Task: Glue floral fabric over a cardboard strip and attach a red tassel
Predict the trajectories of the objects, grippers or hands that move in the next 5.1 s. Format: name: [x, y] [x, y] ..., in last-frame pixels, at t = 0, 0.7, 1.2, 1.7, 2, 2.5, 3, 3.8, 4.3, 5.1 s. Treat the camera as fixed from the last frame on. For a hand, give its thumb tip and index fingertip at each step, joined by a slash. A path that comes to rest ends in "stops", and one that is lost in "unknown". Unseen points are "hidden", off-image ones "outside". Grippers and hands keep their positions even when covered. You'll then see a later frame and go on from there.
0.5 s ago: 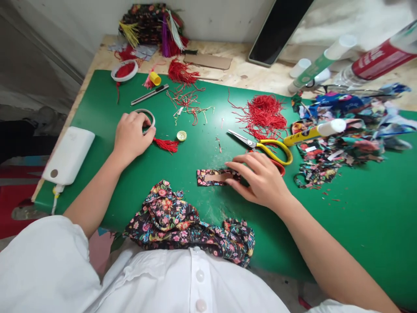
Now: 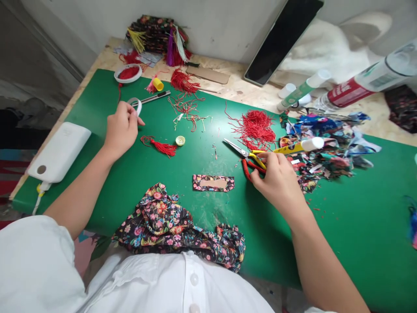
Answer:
white double-sided tape roll: [134, 108] [160, 122] [188, 157] [193, 165] [192, 164] [192, 168] [192, 170] [189, 169] [177, 160] [174, 166]
scissors with yellow and red handles: [250, 158] [257, 164] [231, 182] [226, 183] [224, 184] [226, 183] [227, 183] [221, 186] [226, 180] [235, 159]
small piece of white tape: hidden hidden hidden hidden hidden hidden hidden hidden [188, 174] [195, 186]
left hand: [135, 115]/[136, 115] [157, 139]/[150, 119] [181, 172]/[184, 161] [186, 179]/[187, 173] [186, 181]/[190, 176] [189, 184]/[195, 167] [190, 186]/[190, 173] [191, 188]/[191, 175] [183, 173]/[184, 173] [189, 183]/[189, 185]
right hand: [255, 168]/[254, 156] [250, 171]/[254, 169] [223, 186]/[236, 181] [222, 188]/[232, 181] [221, 187]/[229, 180] [226, 186]/[227, 177] [225, 188]/[227, 179] [222, 191]/[229, 188] [227, 180]/[235, 180] [222, 184]/[221, 177]

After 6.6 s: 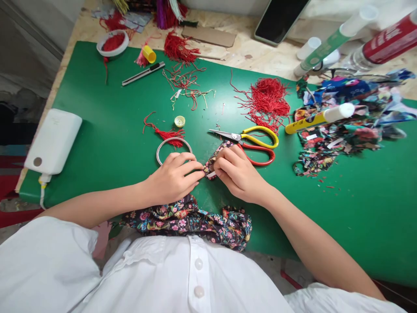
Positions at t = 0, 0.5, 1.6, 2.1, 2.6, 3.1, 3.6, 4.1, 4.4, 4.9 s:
floral fabric-covered cardboard strip: [218, 160] [218, 160] [216, 161] [216, 162] [215, 171] [211, 184] [209, 189] [208, 187] [208, 188] [203, 201]
small piece of white tape: [211, 175] [209, 174] [209, 173] [209, 173] [203, 169] [201, 182] hidden hidden hidden hidden
left hand: [197, 179]/[204, 176] [197, 179]/[203, 177] [198, 182]/[204, 179] [197, 179]/[205, 174] [196, 175]/[201, 160] [198, 179]/[185, 189] [201, 188]/[186, 197] [202, 184]/[188, 191] [199, 185]/[187, 195] [199, 203]/[183, 207]
right hand: [216, 168]/[216, 174] [214, 167]/[214, 171] [217, 162]/[215, 165] [220, 173]/[214, 156] [211, 174]/[213, 163] [203, 192]/[203, 181] [203, 190]/[210, 199] [202, 189]/[212, 198] [202, 191]/[206, 198] [201, 202]/[204, 209]

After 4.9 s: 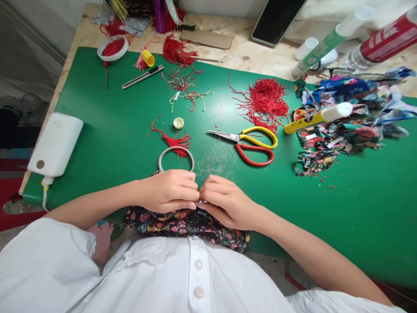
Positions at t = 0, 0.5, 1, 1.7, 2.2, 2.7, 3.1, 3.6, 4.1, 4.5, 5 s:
floral fabric-covered cardboard strip: [203, 202] [204, 194] [205, 194] [210, 197] [207, 189] stops
left hand: [198, 204]/[182, 208] [197, 195]/[188, 198] [198, 194]/[186, 199] [197, 188]/[181, 196] [196, 173]/[181, 180] [198, 177]/[182, 185] [198, 176]/[182, 185] [197, 174]/[192, 167] [197, 177]/[193, 180] [196, 175]/[192, 181] [194, 174]/[190, 181]
right hand: [199, 203]/[203, 209] [201, 193]/[205, 202] [199, 195]/[207, 203] [202, 204]/[196, 195] [212, 181]/[201, 187] [203, 181]/[206, 196] [202, 181]/[207, 198] [208, 183]/[211, 188] [205, 193]/[213, 194] [202, 194]/[210, 194] [204, 191]/[211, 194]

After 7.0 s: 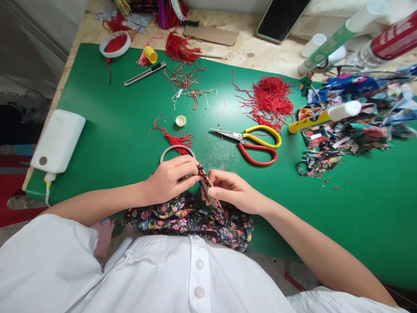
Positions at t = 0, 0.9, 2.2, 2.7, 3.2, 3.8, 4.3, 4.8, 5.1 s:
floral fabric-covered cardboard strip: [208, 189] [208, 188] [202, 188] [208, 184] [225, 189] [217, 172] [223, 177] stops
small piece of white tape: hidden hidden hidden hidden [196, 173] hidden hidden [205, 192] [248, 168]
left hand: [199, 176]/[196, 180] [197, 175]/[192, 180] [193, 173]/[196, 176] [194, 171]/[193, 174] [192, 173]/[188, 177] [194, 187]/[194, 191] [198, 195]/[197, 199] [200, 195]/[202, 198] [200, 185]/[197, 181]
right hand: [207, 191]/[214, 194] [208, 187]/[213, 192] [195, 192]/[207, 196] [205, 180]/[211, 188] [218, 175]/[233, 184] [205, 193]/[201, 179] [205, 195]/[200, 186] [203, 196]/[205, 192] [256, 162]/[257, 167]

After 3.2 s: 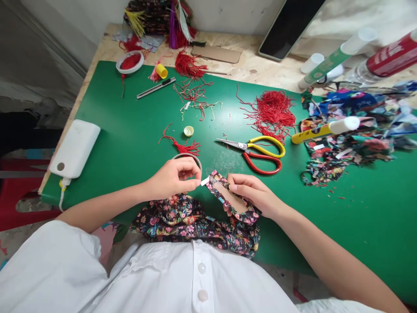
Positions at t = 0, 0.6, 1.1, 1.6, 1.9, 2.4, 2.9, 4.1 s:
white double-sided tape roll: [186, 165] [186, 165] [186, 165] [186, 165] [186, 165] [184, 163] [192, 155] [197, 157]
scissors with yellow and red handles: [248, 147] [248, 147] [248, 147] [248, 147] [248, 147] [248, 147] [248, 147] [257, 151]
floral fabric-covered cardboard strip: [231, 197] [222, 180] [227, 184] stops
small piece of white tape: [205, 181] hidden hidden [214, 200] [257, 179] hidden hidden [375, 140]
left hand: [200, 181]/[196, 184] [202, 194]/[202, 199] [206, 202]/[205, 206] [208, 202]/[210, 205] [207, 193]/[205, 189] [191, 174]/[187, 179] [191, 171]/[193, 168] [198, 170]/[195, 160]
right hand: [226, 184]/[239, 193] [212, 201]/[209, 187] [213, 203]/[208, 194] [211, 204]/[212, 200] [262, 172]/[263, 177] [360, 139]/[370, 134] [396, 133]/[374, 139] [261, 159]/[263, 152]

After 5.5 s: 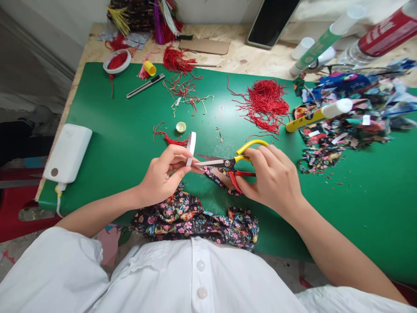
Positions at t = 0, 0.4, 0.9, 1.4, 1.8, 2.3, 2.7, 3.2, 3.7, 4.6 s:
white double-sided tape roll: [191, 150] [192, 151] [192, 154] [193, 157] [192, 157] [192, 157] [191, 156] [140, 124] [139, 128] [139, 128]
scissors with yellow and red handles: [233, 163] [229, 165] [229, 167] [227, 169] [228, 170] [229, 171] [228, 171] [244, 149] [239, 146] [240, 147]
left hand: [191, 167]/[190, 160] [192, 169]/[197, 164] [194, 171]/[196, 158] [194, 175]/[199, 167] [196, 177]/[198, 162] [196, 175]/[195, 163] [192, 175]/[198, 175] [158, 134]/[163, 121] [189, 162]/[191, 165] [203, 194]/[214, 185]
right hand: [236, 168]/[238, 157] [232, 169]/[235, 159] [231, 171]/[234, 159] [231, 173]/[231, 162] [233, 174]/[233, 164] [234, 174]/[236, 166] [235, 172]/[236, 167] [248, 156]/[248, 151] [247, 154]/[245, 145] [215, 182]/[217, 186]

